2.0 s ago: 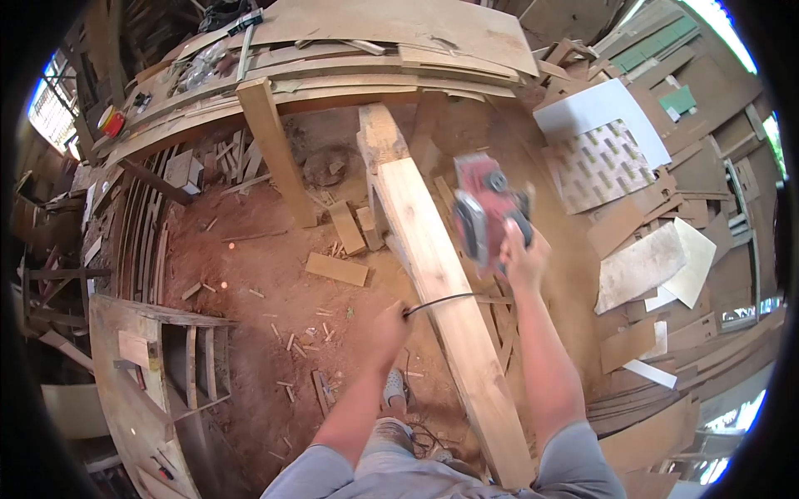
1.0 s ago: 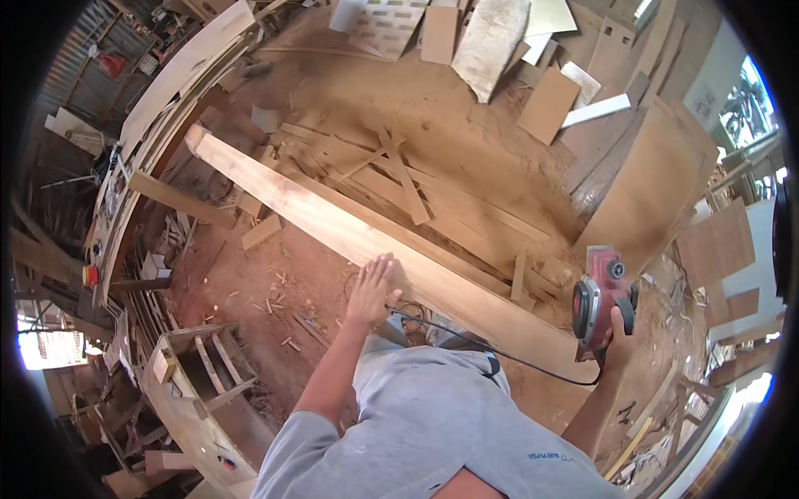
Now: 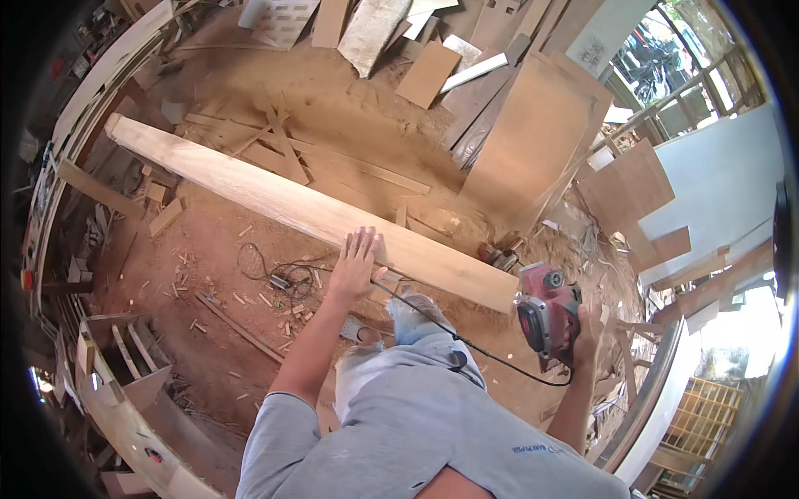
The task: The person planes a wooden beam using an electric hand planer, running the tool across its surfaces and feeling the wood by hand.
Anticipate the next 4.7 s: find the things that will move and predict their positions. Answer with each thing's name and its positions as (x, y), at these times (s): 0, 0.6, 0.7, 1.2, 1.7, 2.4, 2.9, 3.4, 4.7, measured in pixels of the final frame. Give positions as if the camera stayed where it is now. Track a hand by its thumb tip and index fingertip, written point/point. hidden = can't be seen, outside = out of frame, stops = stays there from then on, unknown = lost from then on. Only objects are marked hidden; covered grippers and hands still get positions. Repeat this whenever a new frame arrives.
red electric hand planer: (548, 312) (549, 305) (549, 302) (528, 288) (504, 276) (444, 253) (408, 233) (349, 203) (211, 152)
black power cord: (464, 341) (485, 328) (480, 326) (460, 310) (426, 302) (373, 288) (341, 265) (311, 260) (213, 177)
left hand: (385, 269)/(374, 234) (426, 281)/(401, 247) (418, 280)/(390, 249) (395, 271)/(359, 242) unknown
right hand: (584, 304)/(571, 320) (563, 313)/(561, 315) (561, 310)/(562, 312) (543, 295)/(544, 296) (519, 283)/(523, 283) (463, 252)/(469, 258) (423, 237)/(432, 241) (356, 210)/(372, 216) (213, 148)/(225, 154)

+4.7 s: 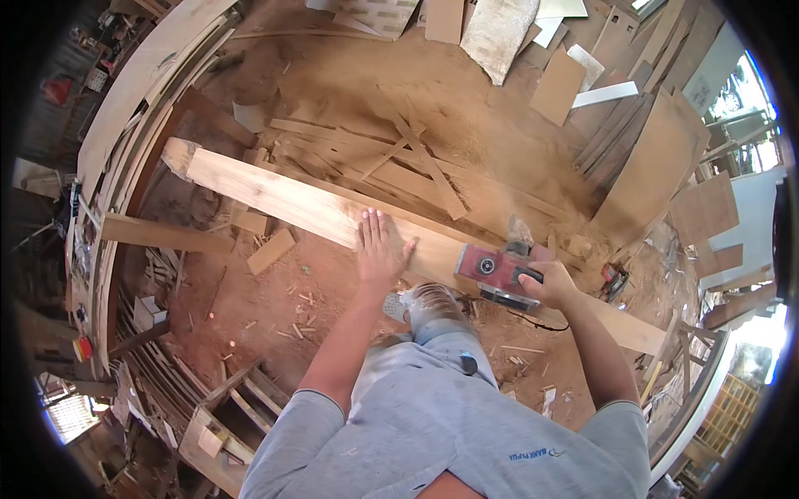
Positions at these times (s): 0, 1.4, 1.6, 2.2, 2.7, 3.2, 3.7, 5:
red electric hand planer: (501, 273) (310, 193) (271, 178) (220, 163) (191, 152) (178, 146) (169, 145) (458, 383)
left hand: (414, 240)/(376, 211) (265, 183)/(246, 162) unknown
right hand: (522, 279)/(528, 280) (312, 199)/(331, 204) (272, 183)/(290, 188) (217, 165)/(235, 168) (188, 153)/(204, 157) (172, 145)/(188, 149) (156, 143)/(174, 147) (446, 407)/(451, 401)

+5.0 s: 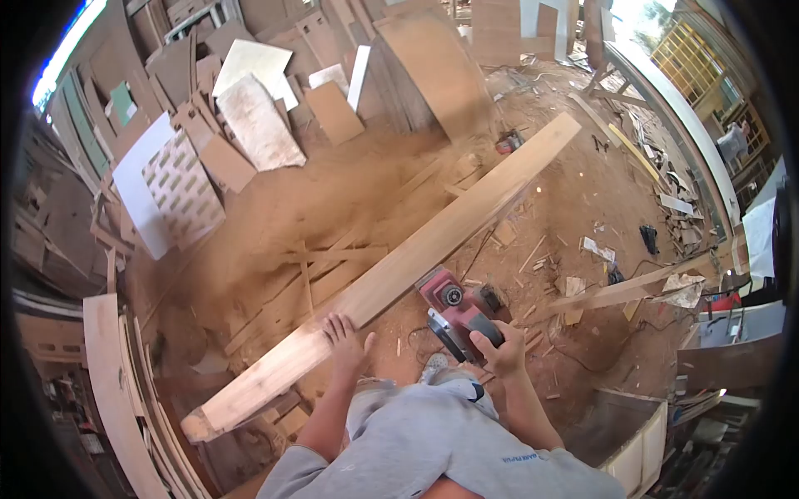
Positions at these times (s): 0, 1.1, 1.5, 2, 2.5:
red electric hand planer: (459, 314) (580, 177) (591, 163) (634, 131) (599, 107)
left hand: (372, 335)/(340, 315) (473, 238)/(462, 207) (529, 193)/(517, 167) (577, 131)/(561, 112) (582, 124)/(561, 110)
right hand: (473, 334)/(478, 328) (594, 190)/(593, 201) (604, 173)/(604, 178) (644, 137)/(645, 141) (606, 107)/(607, 110)

